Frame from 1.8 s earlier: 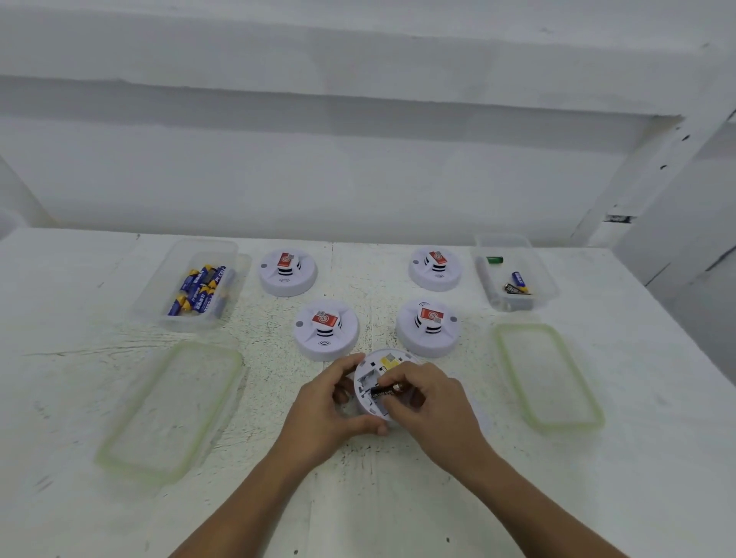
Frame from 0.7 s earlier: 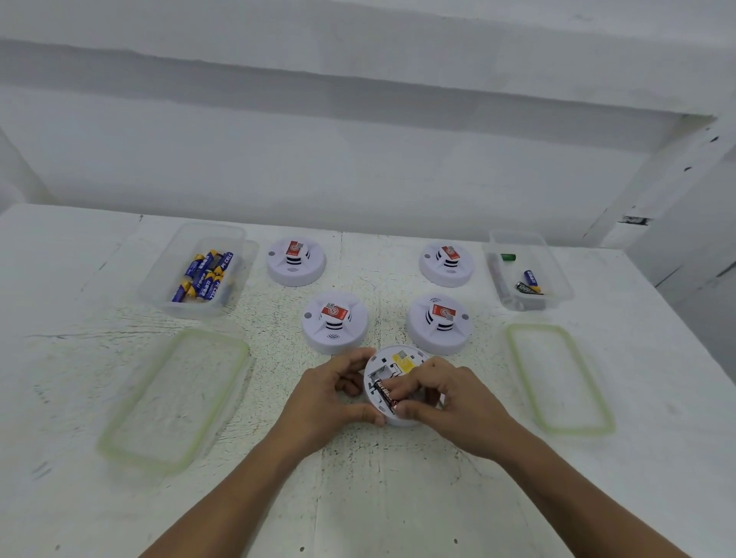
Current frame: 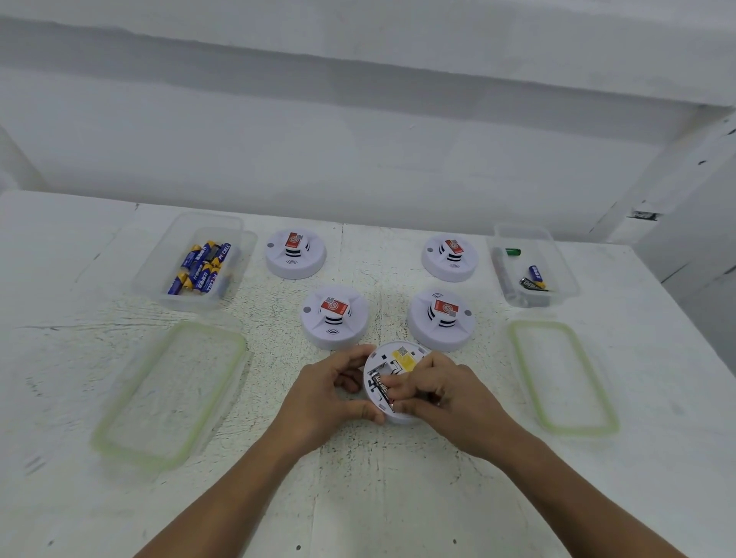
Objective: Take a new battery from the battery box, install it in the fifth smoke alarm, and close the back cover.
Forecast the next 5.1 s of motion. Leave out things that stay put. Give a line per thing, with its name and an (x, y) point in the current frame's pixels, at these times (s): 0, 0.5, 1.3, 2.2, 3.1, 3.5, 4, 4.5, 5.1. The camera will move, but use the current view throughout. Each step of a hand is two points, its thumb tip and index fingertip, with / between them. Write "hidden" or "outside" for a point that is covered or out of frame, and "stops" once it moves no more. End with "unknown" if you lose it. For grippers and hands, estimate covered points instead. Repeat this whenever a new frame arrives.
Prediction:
black AA battery: hidden hidden hidden hidden (443, 306) (394, 360) (395, 374) (397, 385) (397, 387)
left hand: (385, 427)/(378, 352) (389, 427)/(381, 350) (397, 433)/(385, 347) (400, 431)/(385, 344) (396, 429)/(386, 345) (392, 428)/(385, 344) (413, 428)/(386, 340) stops
right hand: (394, 405)/(384, 393) (401, 405)/(382, 395) (527, 256)/(525, 264) (526, 279)/(536, 286) (439, 312)/(434, 286) (387, 372)/(386, 352) (389, 386)/(387, 363) (390, 364)/(388, 365) (386, 369)/(397, 361)

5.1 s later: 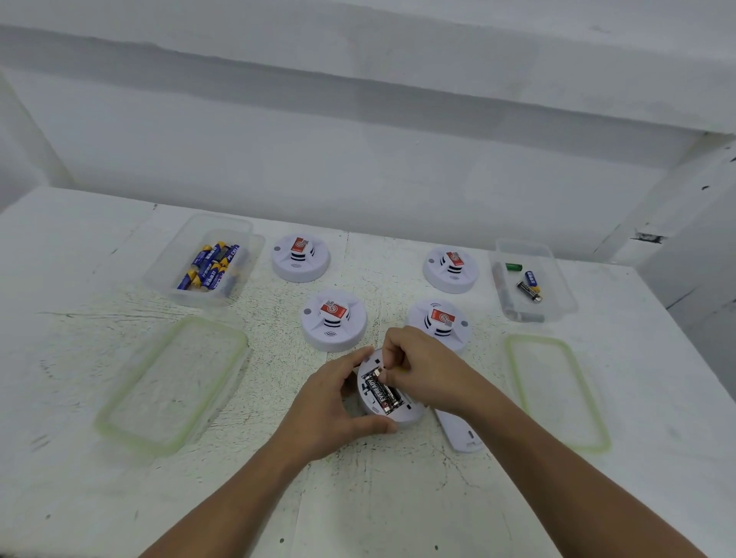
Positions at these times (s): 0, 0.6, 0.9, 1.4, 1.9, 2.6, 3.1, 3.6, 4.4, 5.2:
white round smoke alarm: (391, 388) (390, 387) (395, 385) (396, 387) (396, 387) (392, 389) (390, 389) (390, 388) (393, 387) (398, 369)
white alarm back cover: (461, 430) (461, 430) (461, 430) (454, 406) (436, 373) (389, 390) (384, 387) (388, 382) (394, 381) hidden
left hand: (399, 428)/(376, 345) (397, 431)/(377, 349) (397, 433)/(377, 346) (397, 438)/(379, 345) (395, 437)/(378, 343) (391, 434)/(384, 353) (392, 434)/(383, 348) (393, 436)/(388, 353) (391, 434)/(384, 358) (371, 377)/(377, 352)
right hand: (378, 372)/(388, 365) (381, 374)/(391, 367) (439, 365)/(445, 371) (445, 419)/(467, 433) (423, 382)/(433, 377) (408, 394)/(390, 376) (393, 394)/(378, 359) (389, 404)/(373, 345) (405, 399)/(389, 360) (422, 361)/(405, 347)

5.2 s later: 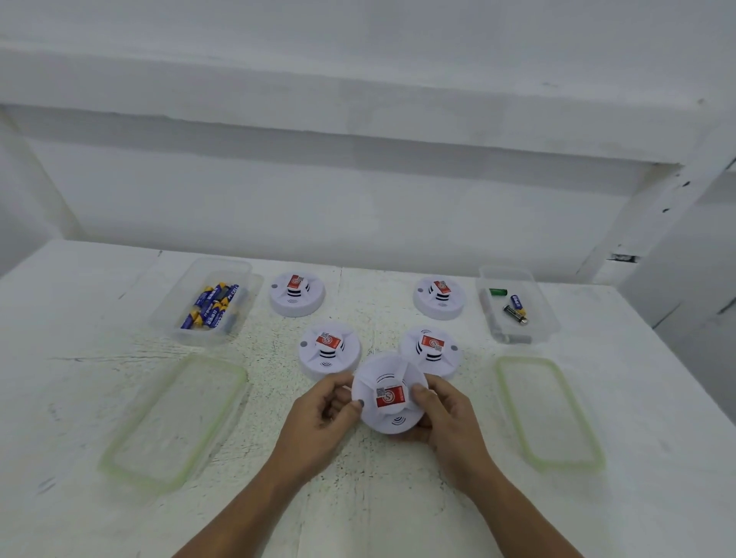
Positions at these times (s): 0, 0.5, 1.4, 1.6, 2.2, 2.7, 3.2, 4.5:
left hand: (364, 403)/(370, 378) (361, 405)/(361, 393) (359, 408)/(359, 397) (363, 412)/(364, 394) (367, 410)/(364, 385) stops
right hand: (413, 385)/(397, 373) (409, 389)/(392, 385) stops

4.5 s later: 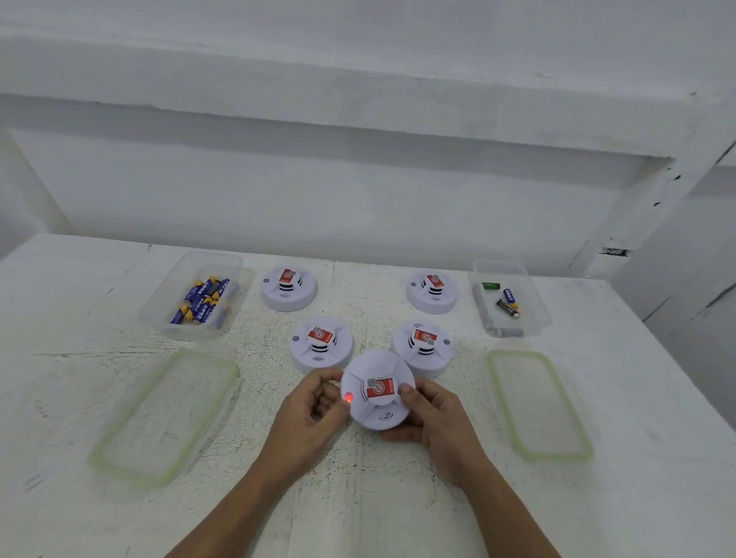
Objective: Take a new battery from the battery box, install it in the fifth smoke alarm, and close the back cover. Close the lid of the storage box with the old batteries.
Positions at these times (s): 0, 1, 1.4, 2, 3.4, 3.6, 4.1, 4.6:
white round smoke alarm: (378, 390) (370, 283) (366, 284) (371, 289) stops
clear lid with green rim: (538, 404) (538, 404) (538, 404) (538, 404) (587, 292) (572, 246) (539, 272) (523, 285)
left hand: (355, 400)/(357, 378) (350, 277)/(349, 266) (342, 286)/(346, 272) (380, 280)/(380, 277) (527, 287)/(538, 271) (507, 244)/(515, 234) (502, 274)/(497, 262) (493, 293)/(487, 280)
right hand: (401, 386)/(386, 381) (383, 283)/(389, 275) (383, 283)/(394, 289) (418, 280)/(409, 275) (613, 303)/(618, 299) (596, 268)/(604, 258) (558, 270)/(566, 275) (536, 283)/(544, 279)

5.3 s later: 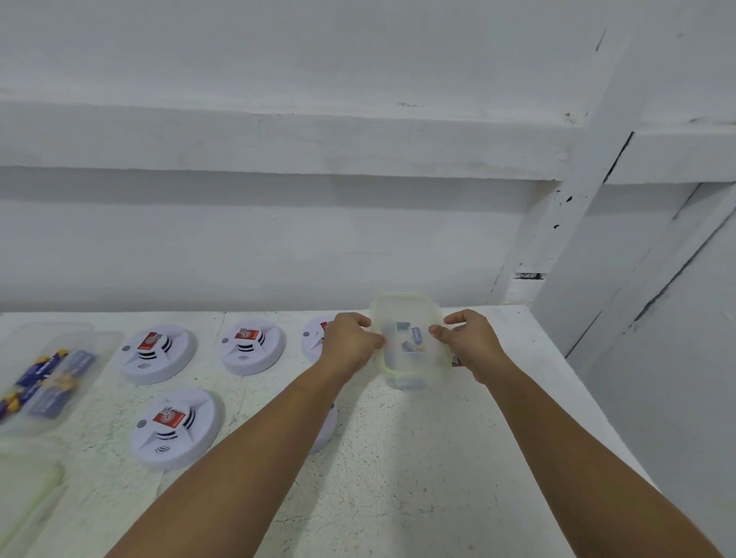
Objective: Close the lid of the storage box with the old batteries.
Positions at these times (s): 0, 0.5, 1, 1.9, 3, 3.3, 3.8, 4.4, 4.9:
clear lid with green rim: (408, 334) (409, 335) (409, 332) (421, 373) outside outside outside stops
clear box of assorted batteries: (408, 349) (409, 350) (410, 347) (422, 389) outside outside outside stops
clear lid with green rim: (25, 500) (25, 500) (25, 500) (25, 500) (25, 500) (25, 500) (25, 500) outside outside
left hand: (384, 339)/(372, 323) (376, 343)/(379, 335) (374, 341)/(382, 338) (380, 384)/(375, 377) outside/(44, 557) outside outside outside outside
right hand: (429, 324)/(444, 320) (427, 325)/(436, 328) (414, 309)/(428, 278) (454, 367)/(474, 366) outside/(215, 551) outside outside/(75, 492) outside/(17, 490) outside

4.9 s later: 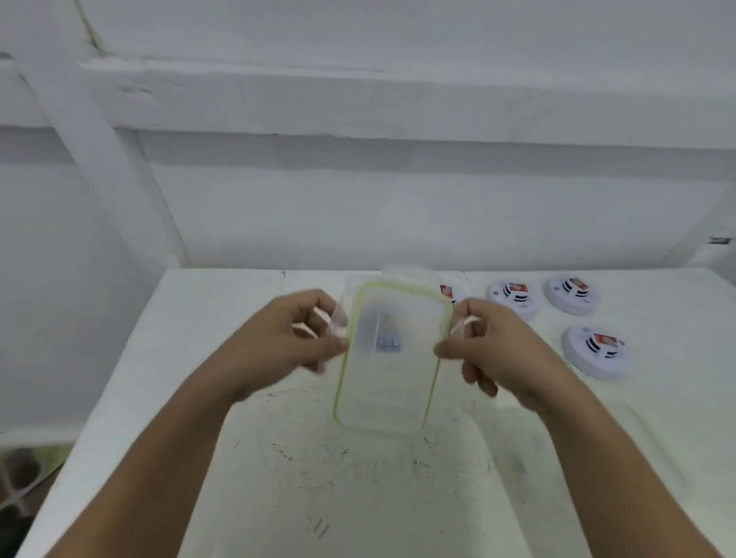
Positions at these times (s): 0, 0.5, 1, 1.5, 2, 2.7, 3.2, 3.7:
clear lid with green rim: (391, 354) (378, 274) (377, 308) (377, 313) (378, 314) (372, 347) (375, 343) (376, 340)
clear box of blue and yellow batteries: (377, 328) (377, 328) (377, 328) (378, 326) (378, 327) (374, 358) stops
left hand: (346, 341)/(344, 329) (324, 286)/(345, 270) (357, 317)/(348, 302) (356, 318)/(340, 301) (351, 318)/(356, 309) (324, 324)/(308, 318) (321, 341)/(315, 329) (324, 341)/(321, 331)
right hand: (436, 350)/(449, 334) (429, 298)/(420, 282) (397, 314)/(407, 298) (397, 313)/(414, 297) (396, 315)/(403, 308) (410, 331)/(434, 322) (405, 339)/(421, 337) (415, 334)/(419, 340)

